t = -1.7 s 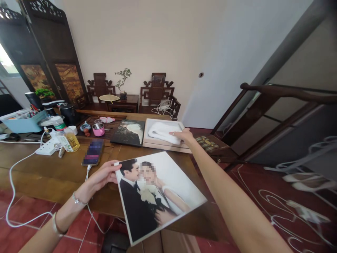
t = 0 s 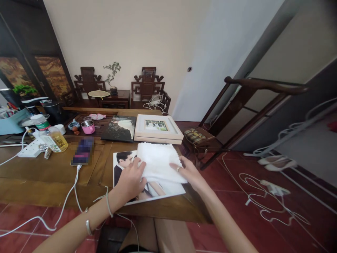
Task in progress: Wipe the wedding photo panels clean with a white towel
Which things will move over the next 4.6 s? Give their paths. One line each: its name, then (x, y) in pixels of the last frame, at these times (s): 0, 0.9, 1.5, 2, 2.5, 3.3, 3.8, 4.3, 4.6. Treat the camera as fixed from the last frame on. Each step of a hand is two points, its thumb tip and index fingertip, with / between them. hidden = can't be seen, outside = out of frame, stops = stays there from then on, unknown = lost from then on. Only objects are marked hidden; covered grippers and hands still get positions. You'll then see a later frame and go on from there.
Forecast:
white towel: (160, 163) (157, 148) (182, 170) (189, 160) (200, 151) (172, 161) (170, 159) (171, 190) (164, 159)
left hand: (142, 177)/(146, 168) (168, 157)/(170, 153) (140, 181)/(143, 178) (167, 194)/(176, 190) (127, 181)/(122, 169) (123, 171)/(125, 158) (126, 169)/(129, 158) unknown
right hand: (171, 163)/(173, 160) (165, 167)/(161, 165) (191, 165)/(190, 158) (196, 169)/(200, 161) (194, 177)/(190, 177) (169, 173)/(160, 171) (168, 170)/(158, 164) (177, 217)/(162, 215) (164, 172)/(153, 168)

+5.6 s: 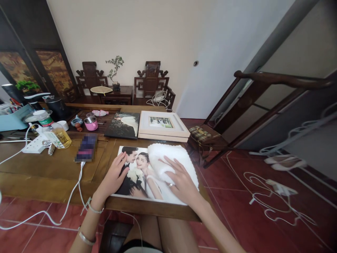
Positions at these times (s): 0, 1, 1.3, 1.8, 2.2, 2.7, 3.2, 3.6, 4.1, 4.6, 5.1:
white towel: (173, 166) (170, 167) (171, 170) (171, 172) (172, 172) (171, 167) (175, 176) (174, 169) (174, 180) (174, 161) (173, 172)
right hand: (174, 184)/(164, 182) (174, 186)/(162, 182) (172, 188)/(158, 183) (172, 193)/(159, 189) (171, 193)/(157, 187) (175, 187)/(162, 184) (177, 199)/(162, 194) (178, 189)/(166, 187) (176, 204)/(162, 201) (174, 175)/(165, 173) (175, 189)/(162, 184)

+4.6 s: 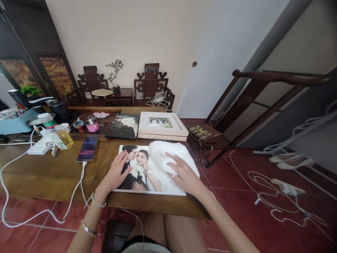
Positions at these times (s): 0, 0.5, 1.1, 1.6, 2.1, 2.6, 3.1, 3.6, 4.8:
white towel: (173, 160) (172, 171) (170, 163) (170, 159) (173, 187) (170, 152) (172, 182) (170, 164) (160, 178)
right hand: (173, 173)/(165, 171) (174, 186)/(162, 182) (171, 180)/(160, 177) (171, 174)/(161, 172) (180, 216)/(166, 214) (165, 162)/(159, 159) (177, 210)/(165, 207) (167, 180)/(157, 175) (161, 200)/(148, 196)

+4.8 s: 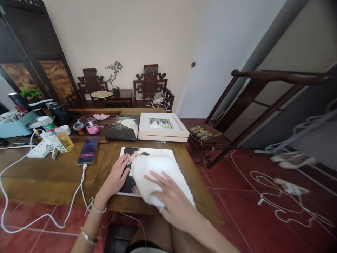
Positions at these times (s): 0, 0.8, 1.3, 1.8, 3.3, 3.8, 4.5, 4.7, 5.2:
white towel: (161, 181) (165, 189) (160, 162) (176, 185) (173, 163) (173, 164) (170, 184) (165, 161) (148, 179)
left hand: (129, 168)/(131, 156) (129, 168)/(131, 157) (127, 167)/(131, 157) (126, 167)/(131, 157) (127, 164)/(131, 154) (127, 165)/(132, 155) (128, 165)/(132, 155) (127, 165)/(132, 155) (127, 160)/(130, 150)
right hand: (163, 203)/(149, 199) (169, 217)/(154, 213) (153, 176)/(144, 170) (177, 210)/(167, 210) (171, 179)/(163, 177) (170, 177)/(164, 177) (173, 210)/(161, 209) (161, 176)/(153, 173) (143, 205)/(135, 200)

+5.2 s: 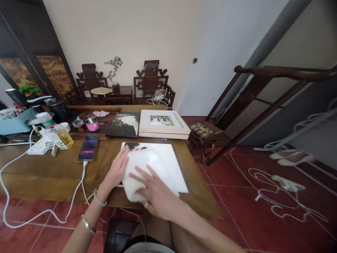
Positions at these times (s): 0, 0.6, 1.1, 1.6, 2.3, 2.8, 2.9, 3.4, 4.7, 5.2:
white towel: (149, 176) (157, 151) (155, 149) (178, 171) (172, 152) (178, 179) (177, 167) (174, 160) (172, 177) (169, 161)
left hand: (128, 157)/(130, 147) (132, 163)/(137, 154) (132, 163)/(136, 154) (130, 162)/(136, 153) stops
right hand: (144, 201)/(136, 197) (148, 158)/(143, 156) (149, 155)/(145, 151) (173, 186)/(170, 190) (165, 162)/(163, 162) (177, 197)/(175, 200) (172, 182)/(170, 185) (167, 173)/(165, 175) (175, 198)/(168, 200) (166, 178)/(157, 177)

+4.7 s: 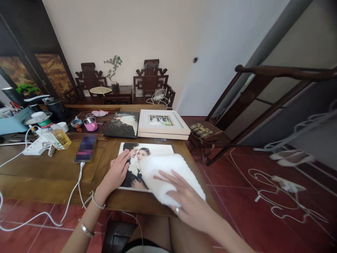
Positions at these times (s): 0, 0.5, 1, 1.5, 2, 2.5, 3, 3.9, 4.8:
white towel: (171, 179) (168, 163) (163, 159) (161, 182) (156, 150) (159, 188) (152, 147) (159, 158) (157, 158)
right hand: (174, 201)/(166, 203) (164, 180)/(156, 178) (160, 174)/(152, 173) (158, 204)/(148, 201) (150, 161)/(143, 157) (156, 212)/(144, 207) (141, 159)/(138, 156) (148, 171)/(143, 166) (148, 163)/(144, 162)

